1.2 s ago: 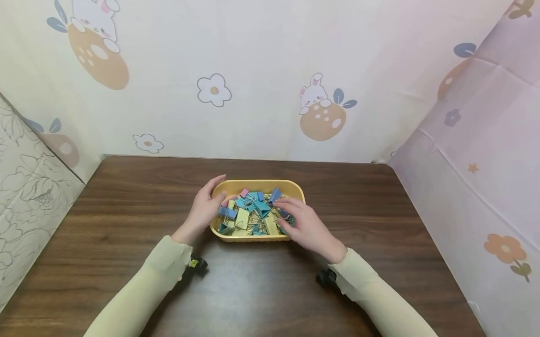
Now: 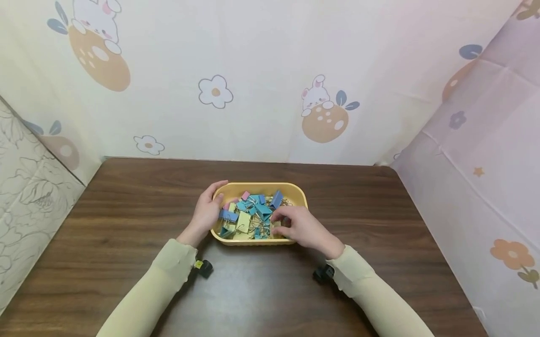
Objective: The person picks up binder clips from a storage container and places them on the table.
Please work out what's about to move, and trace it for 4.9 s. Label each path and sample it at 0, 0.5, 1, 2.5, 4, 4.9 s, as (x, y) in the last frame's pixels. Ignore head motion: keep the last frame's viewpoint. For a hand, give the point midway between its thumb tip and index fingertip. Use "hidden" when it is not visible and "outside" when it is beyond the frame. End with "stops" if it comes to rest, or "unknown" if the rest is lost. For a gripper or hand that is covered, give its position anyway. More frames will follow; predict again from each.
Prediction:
yellow binder clip: (274, 227) (271, 219) (290, 201) (314, 204) (319, 205) (319, 205)
right hand: (280, 229) (285, 214) (307, 198) (329, 201) (288, 214) (288, 218)

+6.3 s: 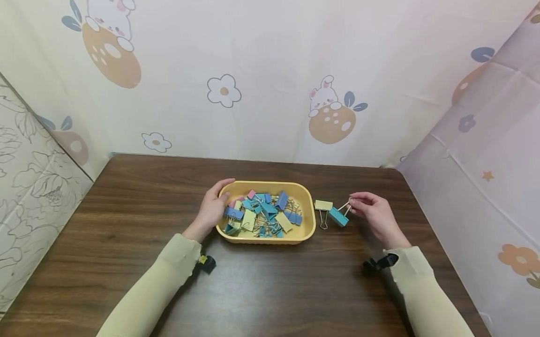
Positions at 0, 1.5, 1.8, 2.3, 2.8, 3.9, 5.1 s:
yellow binder clip: (284, 222) (284, 222) (284, 222) (282, 220) (285, 223) (344, 207) (354, 221)
right hand: (358, 200) (287, 217) (286, 219) (286, 220) (289, 221) (353, 198) (365, 212)

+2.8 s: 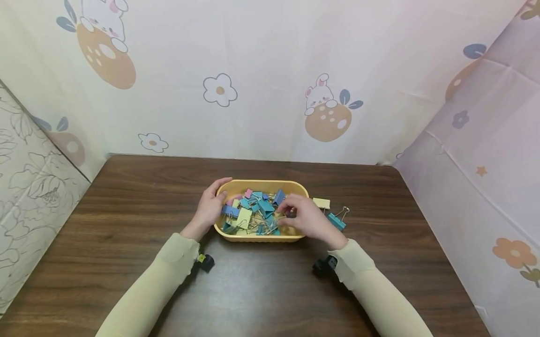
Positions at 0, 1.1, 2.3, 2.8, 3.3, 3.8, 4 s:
yellow binder clip: (282, 221) (340, 204) (351, 218) stops
right hand: (286, 219) (350, 195) (362, 209) (360, 203) (319, 204) (284, 222) (283, 224)

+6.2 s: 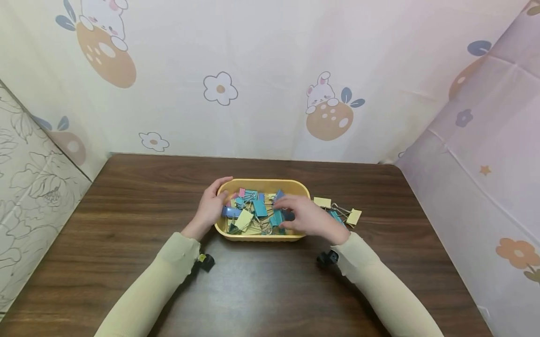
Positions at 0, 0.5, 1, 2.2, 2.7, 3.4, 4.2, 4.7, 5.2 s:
teal binder clip: (276, 218) (292, 210) (338, 195) (347, 202) stops
teal binder clip: (260, 208) (260, 208) (260, 208) (260, 208) (260, 208) (260, 208) (264, 211) (261, 208) (264, 194)
right hand: (283, 218) (300, 211) (346, 195) (357, 204) (351, 194) (281, 210) (267, 213) (266, 209) (272, 197)

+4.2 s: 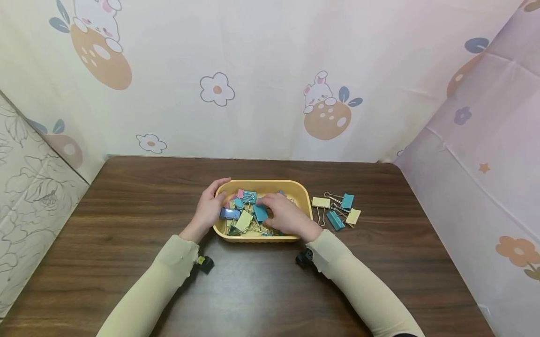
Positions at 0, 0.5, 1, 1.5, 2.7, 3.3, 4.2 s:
teal binder clip: (261, 213) (257, 209) (260, 196) (303, 181) (326, 231) (326, 233) hidden
right hand: (266, 214) (265, 210) (270, 198) (313, 183) (334, 231) (336, 228) (290, 216)

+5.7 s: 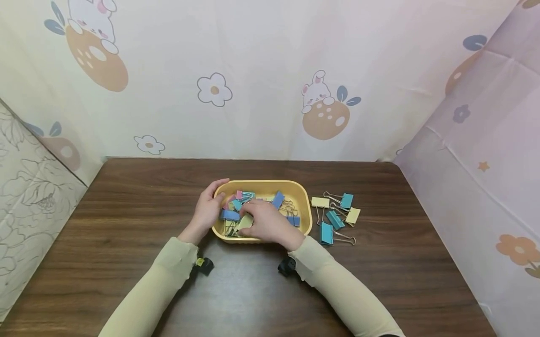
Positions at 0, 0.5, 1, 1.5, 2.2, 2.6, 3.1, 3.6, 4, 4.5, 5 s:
yellow binder clip: (246, 222) (248, 217) (261, 193) (300, 187) (345, 223) (349, 230) stops
right hand: (247, 227) (252, 218) (268, 195) (308, 188) (353, 225) (355, 232) (355, 230) (346, 219) (310, 216) (269, 225) (253, 233)

